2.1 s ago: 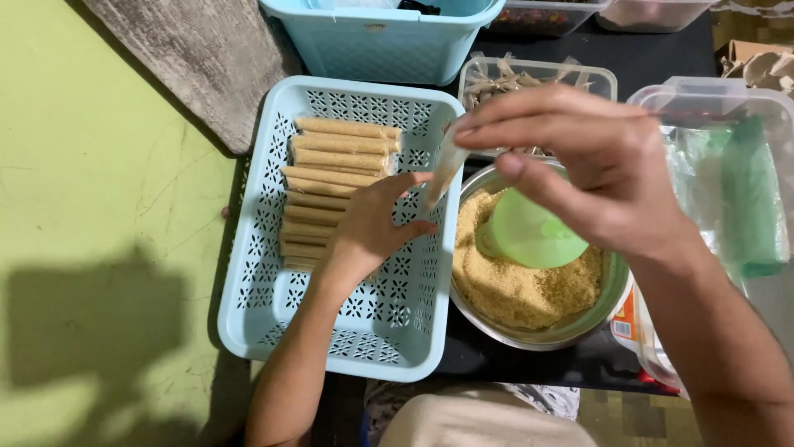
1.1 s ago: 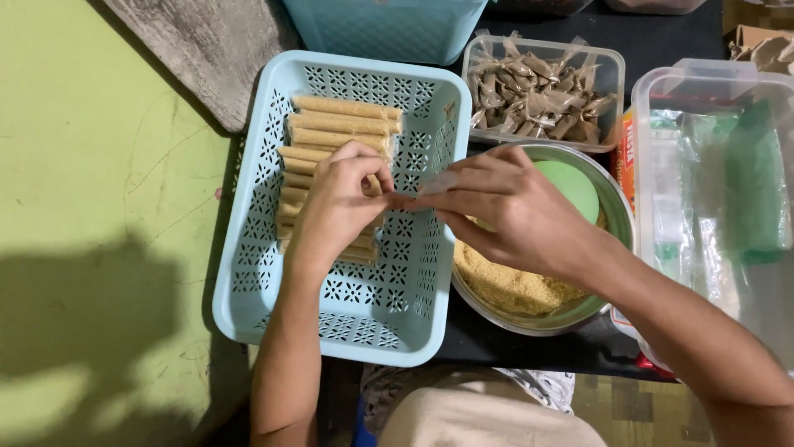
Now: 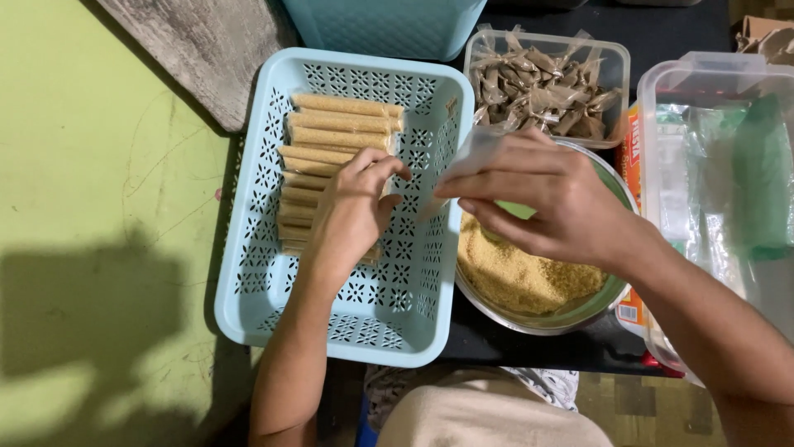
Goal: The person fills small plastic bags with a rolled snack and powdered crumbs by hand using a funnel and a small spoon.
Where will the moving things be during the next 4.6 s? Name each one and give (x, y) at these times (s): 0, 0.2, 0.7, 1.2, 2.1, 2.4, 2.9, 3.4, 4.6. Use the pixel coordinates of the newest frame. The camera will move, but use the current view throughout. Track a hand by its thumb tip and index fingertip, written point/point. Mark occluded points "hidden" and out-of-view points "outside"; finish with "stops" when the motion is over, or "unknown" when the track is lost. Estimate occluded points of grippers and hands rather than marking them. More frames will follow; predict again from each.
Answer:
crumb-filled plastic tube bag: (444, 189) (429, 202) (440, 194) (431, 185) (436, 180) (442, 179) (433, 187) (435, 188) (420, 157)
left hand: (368, 197)/(405, 173) (388, 200)/(407, 174) (386, 219)/(422, 172) (438, 213)/(439, 186) (441, 228)/(423, 150) (439, 224)/(428, 149) (439, 227)/(432, 153) (438, 226)/(434, 156) (421, 170)/(412, 122)
right hand: (465, 206)/(442, 195) (458, 232)/(433, 215) (460, 213)/(436, 200) (453, 207)/(426, 185) (451, 195)/(432, 184) (451, 198)/(439, 191) (450, 223)/(430, 200) (444, 214)/(428, 204) (459, 174)/(426, 147)

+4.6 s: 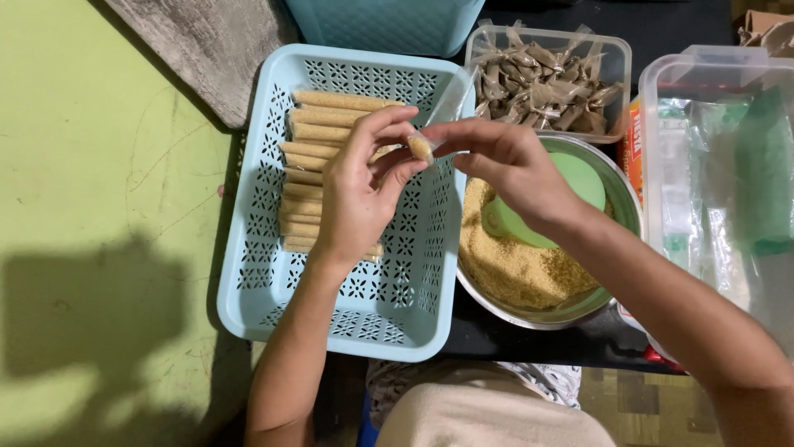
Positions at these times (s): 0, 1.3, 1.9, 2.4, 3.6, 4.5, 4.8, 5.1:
crumb-filled plastic tube bag: (421, 148) (408, 159) (409, 157) (398, 146) hidden (336, 171) stops
left hand: (422, 160)/(413, 112) (398, 143)/(391, 119) (399, 144)/(395, 119) (386, 135)/(375, 110) (334, 118)/(314, 88) (500, 229)/(480, 213) (469, 213)/(486, 200) (460, 204)/(477, 196)
right hand: (460, 165)/(427, 137) (446, 190)/(416, 159) (452, 201)/(422, 178) (421, 196)/(421, 142) (348, 176)/(350, 157) (660, 152)/(663, 140) (701, 169)/(703, 172) (681, 195)/(715, 208)

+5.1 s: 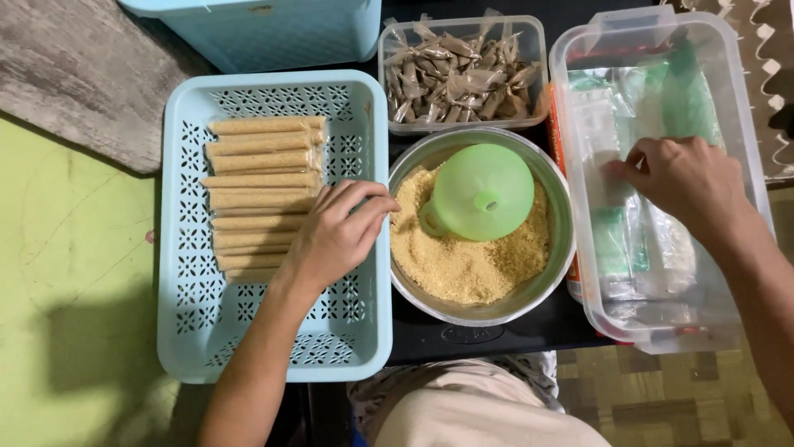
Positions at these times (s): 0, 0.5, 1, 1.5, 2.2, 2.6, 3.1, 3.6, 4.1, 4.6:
empty clear plastic tube bag: hidden hidden (485, 142) (327, 190) (380, 194) (372, 193) (392, 207) (397, 207) (379, 210) (366, 242)
left hand: (381, 215)/(394, 205) (379, 214)/(393, 206) (409, 238)/(407, 194) (247, 164)/(261, 161) (378, 217)/(358, 170) (354, 209)/(356, 187) (385, 220)/(387, 205) (406, 230)/(398, 188) (440, 301)/(451, 301) (577, 393)/(589, 394)
right hand: (611, 167)/(647, 174) (603, 159)/(613, 159) (528, 187)/(516, 156) (411, 223)/(395, 215) (419, 194)/(403, 195) (400, 193)/(382, 183) (408, 211)/(397, 199) (403, 222)/(392, 206) (404, 215)/(395, 208) (379, 240)/(366, 235)

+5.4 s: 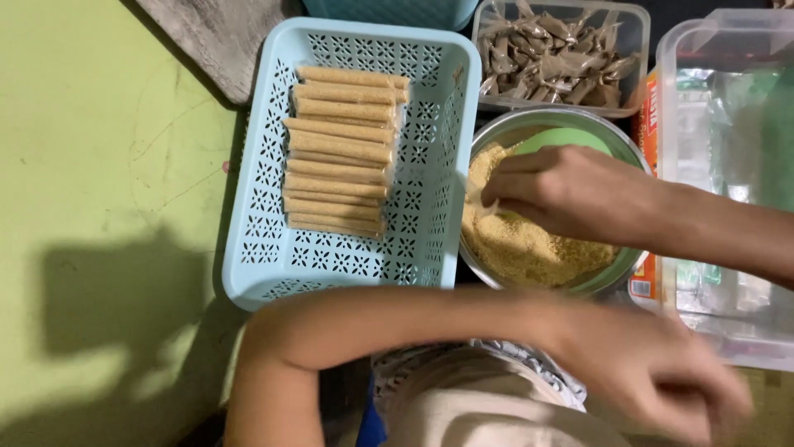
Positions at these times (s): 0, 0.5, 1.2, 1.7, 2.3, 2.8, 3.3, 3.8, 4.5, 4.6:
empty clear plastic tube bag: (480, 202) (493, 179) (497, 163) (498, 173) (496, 171) (504, 177) (508, 182) stops
green plastic funnel: (558, 151) (558, 151) (575, 168) (570, 166) (590, 147) (673, 80) (673, 75) (663, 78) (677, 75) (669, 79)
left hand: (703, 424)/(686, 421) (506, 209)/(526, 143) (488, 175)/(492, 154) (497, 182)/(497, 169) (498, 181)/(495, 165) (502, 192)/(511, 166) (508, 199)/(514, 175) (520, 198)/(523, 182) stops
right hand: (491, 211)/(485, 203) (520, 181)/(508, 170) (629, 151)/(604, 127) (579, 155)/(600, 134) (584, 168)/(576, 140) (585, 138)/(555, 127) (570, 138)/(547, 136) (558, 138)/(542, 142) (537, 145)/(556, 167) (542, 148)/(532, 149)

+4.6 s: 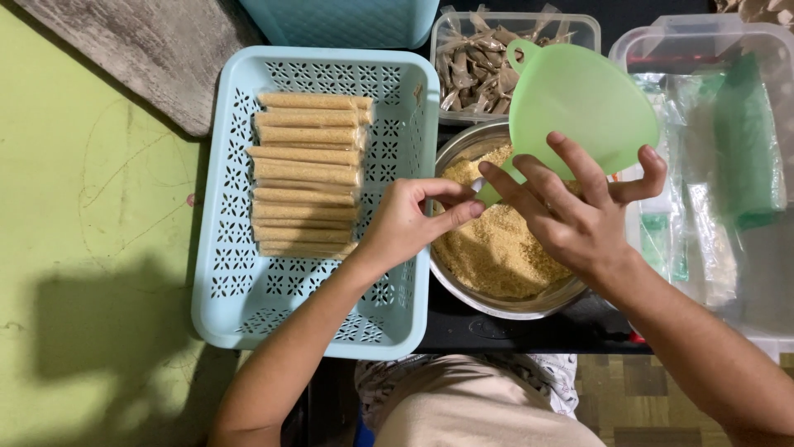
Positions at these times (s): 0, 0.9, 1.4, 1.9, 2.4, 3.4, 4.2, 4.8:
empty clear plastic tube bag: (466, 201) (441, 183) (430, 176) (436, 182) (437, 174) (401, 198) hidden hidden
green plastic funnel: (577, 114) (529, 107) (526, 116) (524, 120) (547, 99) (471, 137) (439, 163) (435, 171)
small gray measuring spoon: (483, 186) (483, 186) (483, 186) (483, 186) (483, 186) hidden (517, 193) (506, 185)
left hand: (478, 214)/(483, 202) (457, 193)/(455, 177) (454, 186)/(442, 157) (463, 187)/(463, 148) (457, 193)/(445, 172) (411, 205)/(408, 193) (400, 194)/(393, 188) (380, 180)/(389, 185)
right hand: (496, 165)/(485, 168) (523, 161)/(575, 110) (547, 176)/(589, 112) (549, 174)/(579, 106) (573, 158)/(621, 88) (505, 191)/(500, 164) (526, 167)/(512, 164) (543, 173)/(537, 165)

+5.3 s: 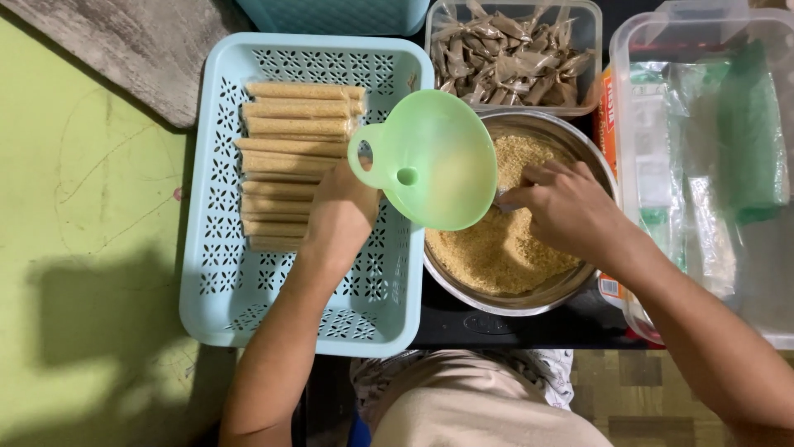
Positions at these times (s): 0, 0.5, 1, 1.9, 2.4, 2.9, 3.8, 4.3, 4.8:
small gray measuring spoon: (501, 201) (538, 197) (522, 137) (512, 166) (497, 215) (544, 193) (519, 117) (504, 190) (501, 216)
left hand: (370, 179)/(378, 184) (368, 177)/(375, 193) (367, 184)/(371, 198) (367, 185)/(385, 186) (366, 193)/(378, 188) (359, 192)/(376, 203) (363, 189)/(374, 204) (373, 189)/(385, 195) (373, 185)/(384, 193)
right hand: (545, 210)/(504, 207) (564, 182)/(543, 189) (565, 160)/(541, 139) (534, 173)/(524, 165) (514, 221)/(499, 215) (572, 174)/(546, 187) (568, 137)/(546, 109) (514, 190)/(495, 186) (504, 219)/(488, 211)

